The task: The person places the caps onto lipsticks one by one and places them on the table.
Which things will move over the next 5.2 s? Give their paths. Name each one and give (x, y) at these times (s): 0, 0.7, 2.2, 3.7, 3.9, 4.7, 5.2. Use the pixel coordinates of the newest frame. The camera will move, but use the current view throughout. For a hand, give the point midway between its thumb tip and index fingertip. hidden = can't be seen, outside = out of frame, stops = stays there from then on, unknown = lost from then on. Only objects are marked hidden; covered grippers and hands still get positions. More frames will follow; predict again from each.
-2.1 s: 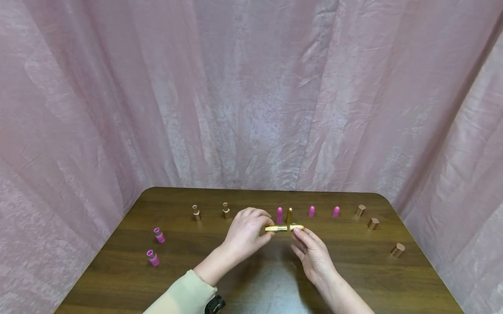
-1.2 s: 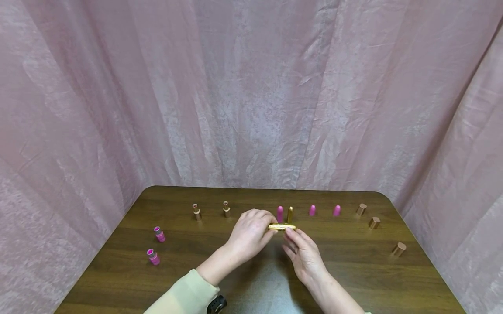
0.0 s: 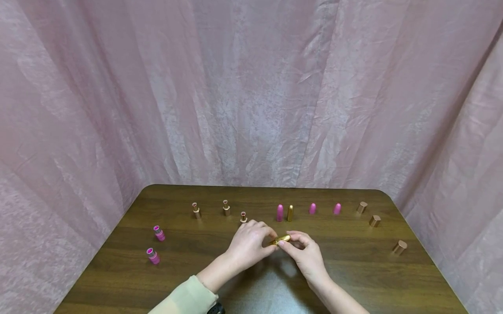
gold lipstick base: (275, 242) (269, 227) (269, 217) stops
gold lipstick cap: (284, 238) (273, 223) (270, 210) stops
left hand: (274, 242) (268, 227) (267, 213) (267, 260) (265, 264) (261, 270) (262, 270)
right hand: (279, 240) (294, 239) (318, 247) (338, 210) (335, 210) (333, 210) (329, 211)

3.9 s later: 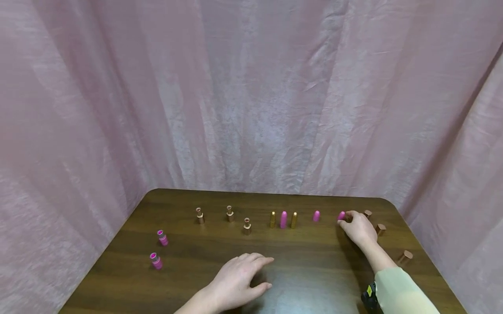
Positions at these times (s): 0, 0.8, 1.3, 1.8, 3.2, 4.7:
pink lipstick cap: (342, 216) (342, 215) (339, 215) (335, 219) (335, 232) (335, 235)
pink lipstick base: (156, 261) (156, 261) (156, 261) (156, 261) (156, 261) (165, 252)
left hand: (269, 271) (265, 277) (266, 276) (251, 261) (152, 237) (165, 256)
right hand: (339, 216) (337, 217) (333, 218) (328, 220) (327, 232) (328, 235)

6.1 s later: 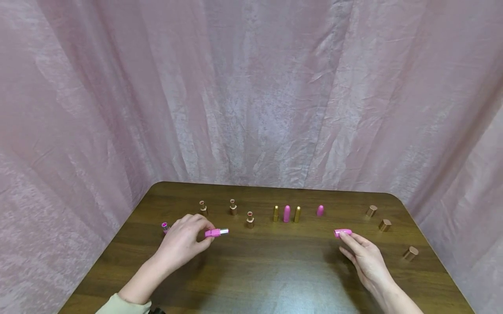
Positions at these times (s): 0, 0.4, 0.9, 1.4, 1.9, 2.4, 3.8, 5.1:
pink lipstick cap: (343, 232) (328, 228) (313, 228) (302, 228) (297, 229) (294, 230) (270, 221) (268, 210)
pink lipstick base: (215, 233) (249, 228) (271, 227) (278, 227) (280, 228) (280, 228) (267, 227) (267, 218)
left hand: (212, 235) (242, 230) (264, 228) (271, 227) (275, 228) (279, 228) (266, 226) (261, 215)
right hand: (335, 231) (322, 226) (307, 227) (297, 227) (291, 229) (288, 229) (291, 238) (323, 239)

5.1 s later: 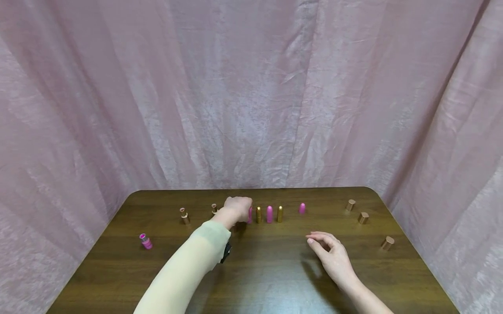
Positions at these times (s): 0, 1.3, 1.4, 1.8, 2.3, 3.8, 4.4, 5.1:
pink lipstick cap: (302, 209) (302, 209) (302, 209) (302, 209) (301, 209) (305, 220) (309, 231) (308, 232)
left hand: (244, 217) (254, 251) (254, 261) (251, 280) (243, 279) (230, 270) (196, 245) (134, 237)
right hand: (304, 237) (309, 214) (308, 212) (301, 208) (298, 208) (299, 219) (303, 228) (304, 229)

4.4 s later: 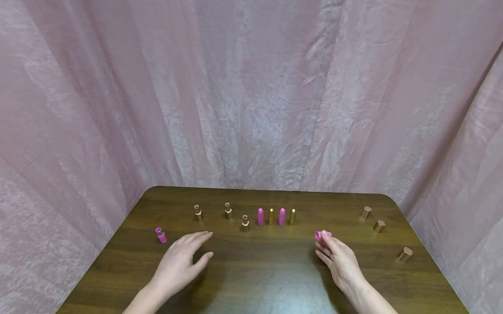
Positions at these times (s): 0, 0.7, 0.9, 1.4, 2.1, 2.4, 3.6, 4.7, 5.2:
pink lipstick cap: (324, 235) (324, 236) (324, 236) (324, 238) (325, 238) (327, 237) (312, 229) (290, 232) (292, 233)
pink lipstick base: (161, 235) (161, 235) (161, 235) (161, 234) (160, 234) (164, 231) (248, 231) (275, 232) (277, 233)
left hand: (210, 242) (151, 230) (155, 235) (160, 237) (160, 238) (164, 235) (242, 232) (271, 233) (275, 233)
right hand: (317, 232) (317, 233) (317, 234) (318, 235) (320, 236) (321, 235) (306, 227) (285, 231) (286, 233)

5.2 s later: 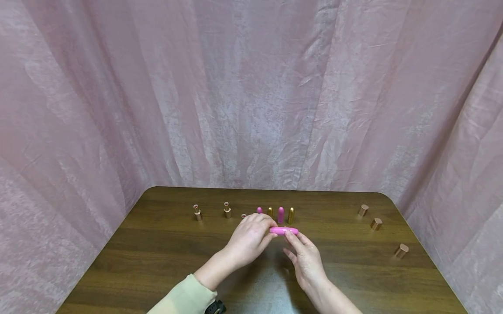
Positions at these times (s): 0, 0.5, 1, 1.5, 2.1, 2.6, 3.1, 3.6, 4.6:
pink lipstick cap: (290, 231) (292, 232) (291, 231) (290, 232) (305, 224) (304, 213) stops
pink lipstick base: (276, 230) (277, 233) (277, 233) (278, 237) (301, 232) (302, 221) stops
left hand: (274, 231) (275, 233) (276, 234) (277, 238) (271, 257) (274, 269) (274, 268) (281, 266) (298, 273)
right hand: (285, 231) (285, 230) (283, 231) (282, 233) (301, 226) (302, 215) (302, 216) (340, 218) (398, 249)

